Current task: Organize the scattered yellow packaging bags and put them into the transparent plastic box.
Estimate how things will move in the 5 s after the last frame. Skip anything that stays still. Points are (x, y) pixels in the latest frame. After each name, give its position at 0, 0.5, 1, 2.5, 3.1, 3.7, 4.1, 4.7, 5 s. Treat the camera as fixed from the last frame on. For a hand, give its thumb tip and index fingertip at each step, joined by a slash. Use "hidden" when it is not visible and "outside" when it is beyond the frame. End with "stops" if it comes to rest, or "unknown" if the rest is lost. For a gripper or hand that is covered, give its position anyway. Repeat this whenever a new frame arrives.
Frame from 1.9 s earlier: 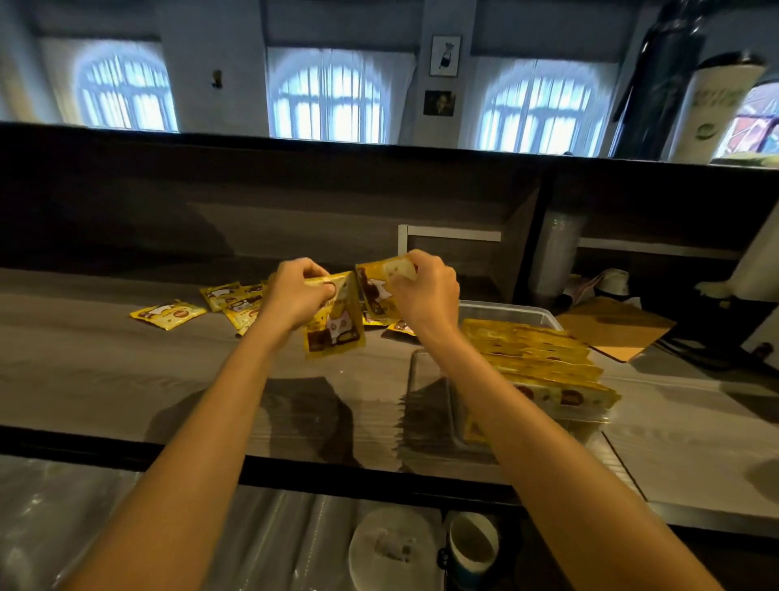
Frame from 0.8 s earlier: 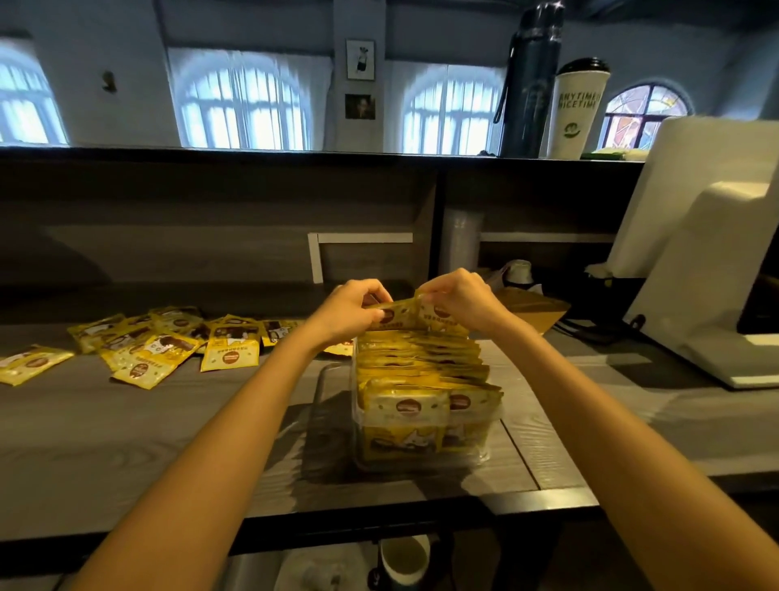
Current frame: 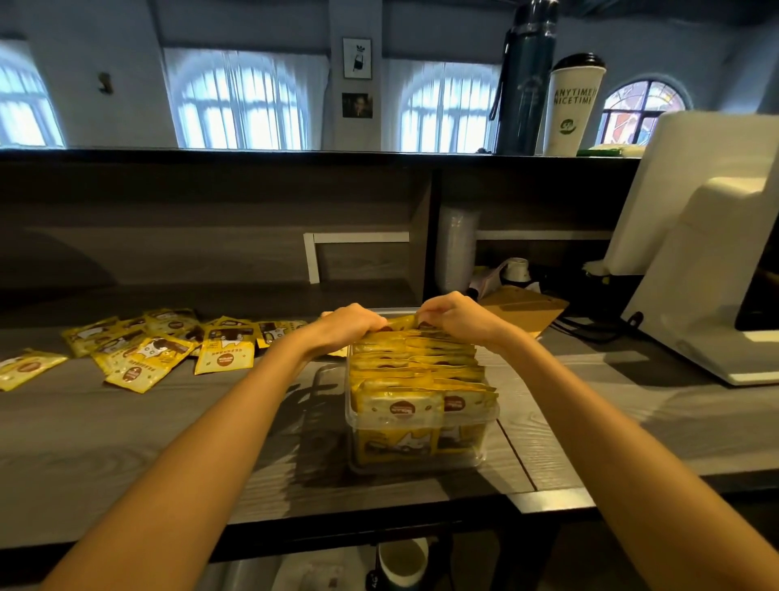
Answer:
yellow snack packet: (225, 352) (225, 352) (225, 352) (204, 412) (189, 325) (360, 281) (381, 314) (381, 333) (380, 334)
yellow snack packet: hidden hidden hidden (264, 385) (259, 305) (425, 277) (429, 305) (426, 329) (424, 329)
left hand: (389, 318)/(379, 347) (372, 292)/(383, 323) (217, 292)/(229, 286) (227, 403)/(216, 365) (190, 293)/(176, 269) (347, 270)/(346, 256) (372, 312)/(384, 299) (382, 329)/(382, 345) (383, 322)/(390, 337)
right hand: (423, 315)/(413, 324) (420, 312)/(416, 319) (264, 303)/(262, 291) (266, 391)/(298, 356) (274, 288)/(272, 277) (445, 255)/(434, 241) (432, 288)/(418, 283) (421, 320)/(411, 326) (420, 307)/(418, 328)

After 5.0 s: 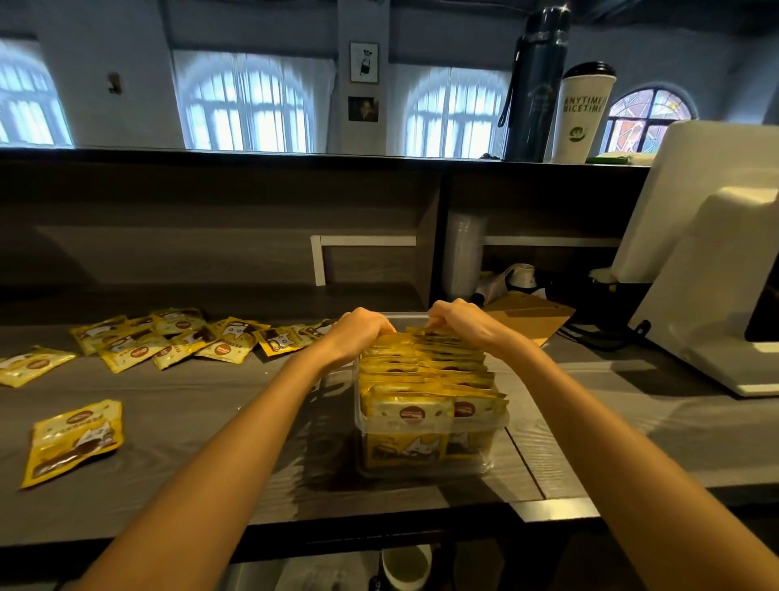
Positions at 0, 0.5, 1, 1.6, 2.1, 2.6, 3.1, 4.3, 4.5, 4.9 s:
yellow snack packet: (74, 441) (74, 441) (74, 441) (176, 399) (170, 399) (169, 406) (165, 357) (388, 311) (390, 306) (394, 322)
yellow snack packet: (225, 350) (225, 350) (225, 350) (220, 351) (220, 379) (247, 391) (254, 356) (434, 308) (434, 312) (433, 325)
left hand: (392, 326)/(399, 341) (344, 296)/(359, 301) (113, 398)/(131, 384) (176, 397)/(152, 371) (156, 397)/(137, 363) (155, 402)/(145, 372) (152, 351)/(142, 328) (377, 308)/(386, 295) (374, 298)/(383, 290) (392, 317)/(395, 314)
right hand: (429, 311)/(426, 332) (401, 283)/(399, 300) (217, 372)/(214, 371) (222, 374)/(227, 354) (204, 382)/(200, 364) (205, 399)/(239, 378) (231, 340)/(240, 325) (445, 295)/(439, 281) (452, 302)/(446, 290) (436, 320)/(433, 323)

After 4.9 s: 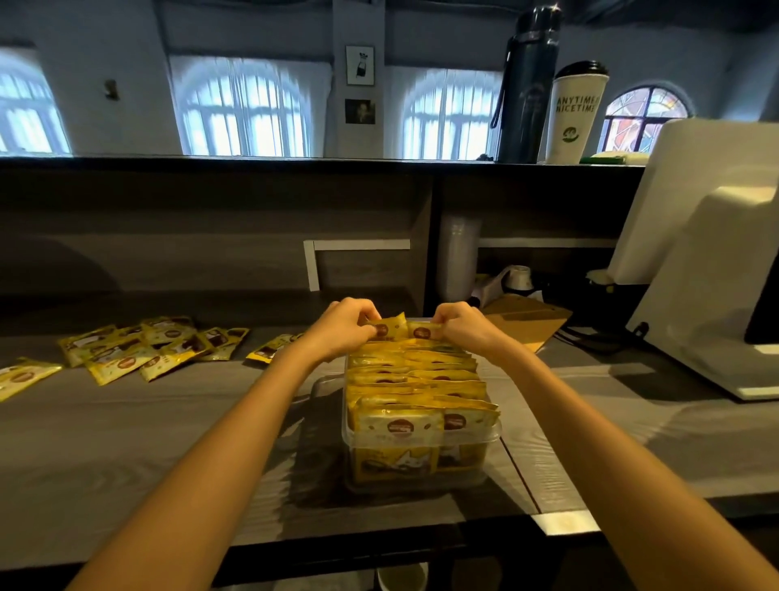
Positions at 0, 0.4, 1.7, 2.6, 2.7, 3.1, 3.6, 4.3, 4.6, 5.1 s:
yellow snack packet: (271, 350) (271, 350) (271, 350) (271, 350) (271, 350) (271, 350) (260, 356) (209, 411) (207, 413) (184, 384)
yellow snack packet: (323, 342) (323, 342) (323, 342) (323, 342) (323, 342) (323, 342) (311, 343) (267, 397) (264, 396) (222, 341)
left hand: (383, 324)/(386, 321) (378, 340)/(388, 343) (383, 337)/(370, 353) (293, 275)/(309, 276) (253, 285)/(272, 284) (223, 372)/(240, 354) (243, 377)/(260, 353) (218, 404)/(197, 373) (221, 417)/(194, 369) (169, 365)/(172, 350)
right hand: (428, 327)/(425, 330) (426, 337)/(415, 341) (427, 323)/(419, 329) (359, 266)/(354, 275) (312, 279)/(307, 281) (264, 366)/(297, 337) (283, 360)/(311, 351) (264, 392)/(309, 380) (262, 402)/(300, 371) (228, 334)/(235, 320)

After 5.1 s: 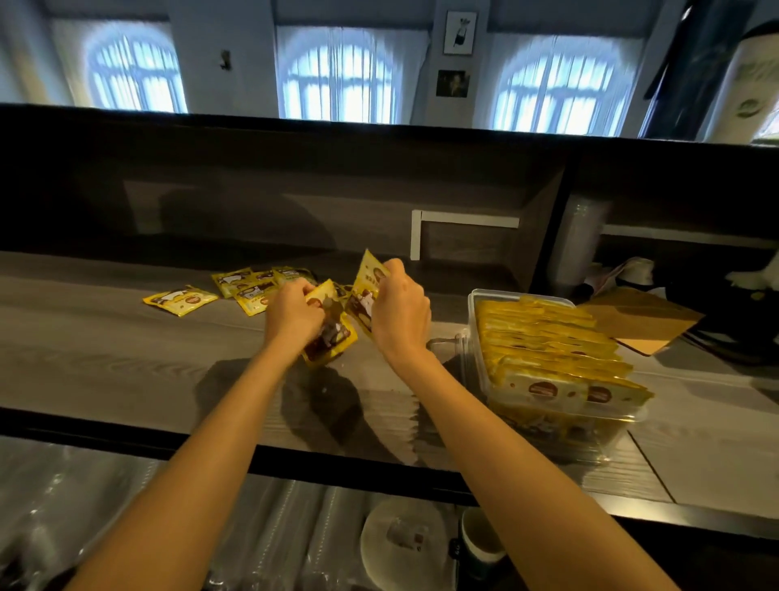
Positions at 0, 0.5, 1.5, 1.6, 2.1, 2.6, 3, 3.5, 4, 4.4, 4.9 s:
yellow snack packet: (329, 323) (438, 231) (511, 281) (515, 286) (513, 304) (508, 302) hidden hidden hidden hidden hidden
yellow snack packet: (369, 290) (494, 220) (577, 264) (559, 268) (553, 310) (552, 309) hidden hidden hidden hidden hidden
yellow snack packet: (180, 300) (180, 300) (180, 300) (180, 300) (180, 300) (180, 300) (180, 300) (180, 300) (179, 300) (222, 299) (277, 337)
yellow snack packet: (292, 275) (292, 275) (292, 275) (292, 275) (292, 275) (292, 275) (292, 275) (292, 275) (291, 277) (303, 284) (355, 322)
yellow snack packet: (256, 297) (256, 297) (256, 297) (256, 297) (256, 297) (256, 297) (256, 297) (256, 297) (265, 305) (279, 317) (352, 370)
yellow snack packet: (301, 302) (301, 302) (301, 302) (301, 302) (301, 302) (301, 302) (301, 302) (301, 302) (295, 312) (311, 325) (375, 386)
yellow snack packet: (340, 296) (340, 296) (340, 296) (340, 296) (340, 296) (340, 296) (340, 296) (340, 296) (345, 295) (354, 300) (425, 353)
yellow snack packet: hidden hidden hidden hidden hidden hidden hidden (258, 281) (258, 281) (271, 281) (317, 323)
yellow snack packet: (232, 281) (232, 281) (232, 281) (232, 281) (232, 281) (232, 281) (232, 281) (232, 281) (232, 281) (254, 288) (309, 332)
left hand: (316, 305)/(317, 293) (423, 213)/(429, 207) (508, 270)/(515, 267) (513, 280)/(522, 279) (502, 295)/(505, 301) (498, 277)/(498, 290) (404, 242)/(413, 239) (236, 318)/(236, 313) (256, 289)/(227, 285) (274, 299)/(259, 296) (337, 344)/(325, 333)
right hand: (375, 284)/(380, 273) (519, 196)/(511, 187) (608, 247)/(601, 246) (585, 251)/(578, 249) (559, 301)/(551, 305) (559, 274)/(546, 296) (465, 231)/(456, 245) (299, 309)/(308, 298) (278, 288)/(298, 272) (293, 301)/(307, 289) (363, 337)/(363, 333)

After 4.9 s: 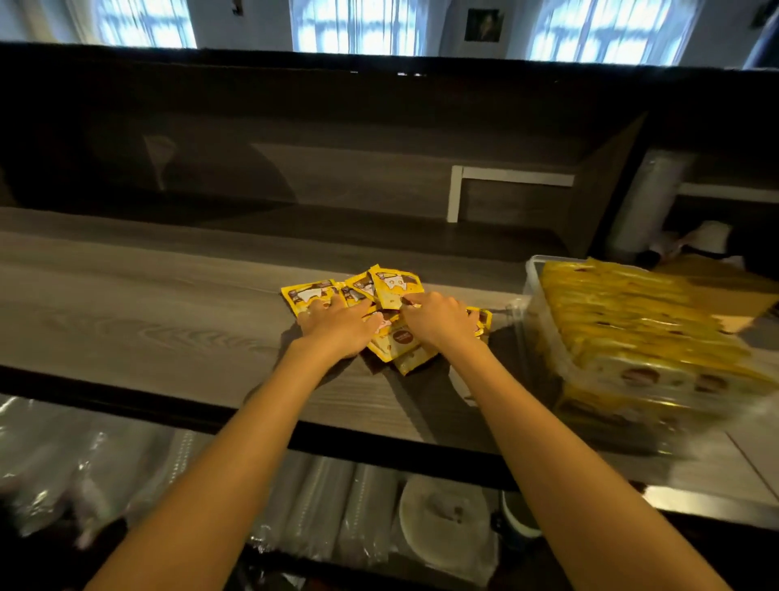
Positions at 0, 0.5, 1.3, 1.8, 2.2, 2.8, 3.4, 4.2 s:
yellow snack packet: (310, 301) (330, 317) (327, 239) (445, 194) (519, 195) (568, 222) (563, 266) hidden
yellow snack packet: (396, 288) (410, 295) (416, 217) (514, 171) (581, 163) (646, 218) (618, 253) hidden
yellow snack packet: (417, 356) (446, 349) stops
yellow snack packet: (477, 323) (501, 344) stops
yellow snack packet: (362, 289) (428, 297) stops
yellow snack packet: (347, 297) (371, 309) stops
left hand: (378, 312)/(364, 298) (353, 325)/(316, 301) (311, 216)/(302, 215) (448, 201)/(433, 169) (551, 177)/(533, 154) (577, 218)/(581, 210) (564, 262)/(579, 269) (518, 218)/(528, 222)
right hand: (406, 305)/(404, 300) (399, 294)/(440, 294) (428, 223)/(445, 208) (512, 164)/(508, 187) (599, 166)/(584, 161) (684, 203)/(692, 193) (628, 243)/(610, 232) (607, 207)/(589, 226)

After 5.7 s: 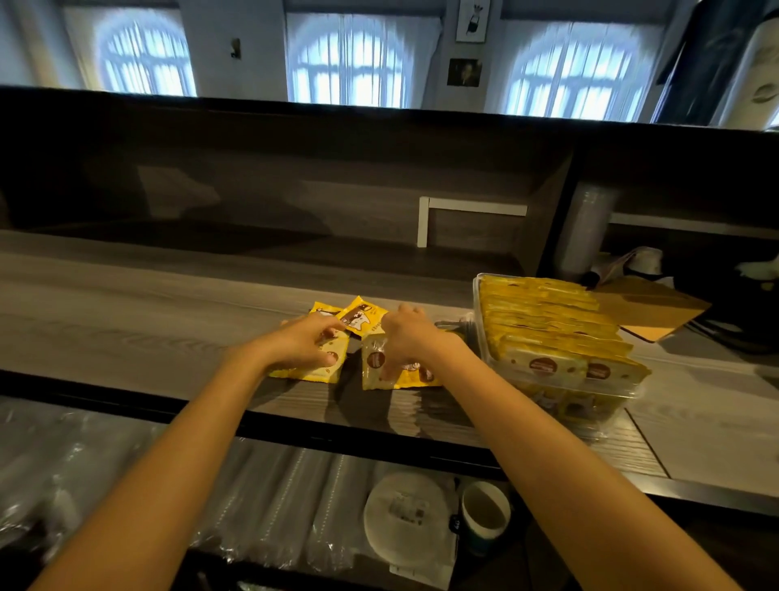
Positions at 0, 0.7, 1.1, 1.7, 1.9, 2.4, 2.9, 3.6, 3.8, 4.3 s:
yellow snack packet: (396, 363) (421, 246) (535, 217) (566, 253) (565, 261) (550, 273) (545, 281) (552, 277) stops
yellow snack packet: (409, 350) (409, 350) (409, 350) (409, 350) (409, 350) (409, 350) (409, 350) (409, 350) (385, 347) (391, 365)
yellow snack packet: (324, 312) (324, 312) (324, 312) (324, 312) (324, 312) (324, 312) (324, 312) (324, 312) (325, 325) (328, 356)
yellow snack packet: (314, 357) (362, 263) (479, 225) (525, 236) (524, 245) (518, 273) (513, 276) (503, 276) stops
left hand: (336, 361)/(349, 327) (362, 231)/(360, 222) (464, 206)/(472, 189) (508, 220)/(514, 208) (510, 230)/(515, 219) (501, 265)/(513, 267) (504, 270)/(516, 274) (357, 291)/(369, 285) (338, 334)/(347, 331) (329, 355)/(340, 330)
right hand: (382, 369)/(386, 333) (432, 220)/(430, 220) (557, 207)/(563, 208) (584, 248)/(582, 247) (587, 258)/(582, 257) (575, 269)/(563, 273) (553, 272)/(543, 274) (420, 295)/(408, 282) (395, 358)/(395, 343) (367, 359)/(380, 343)

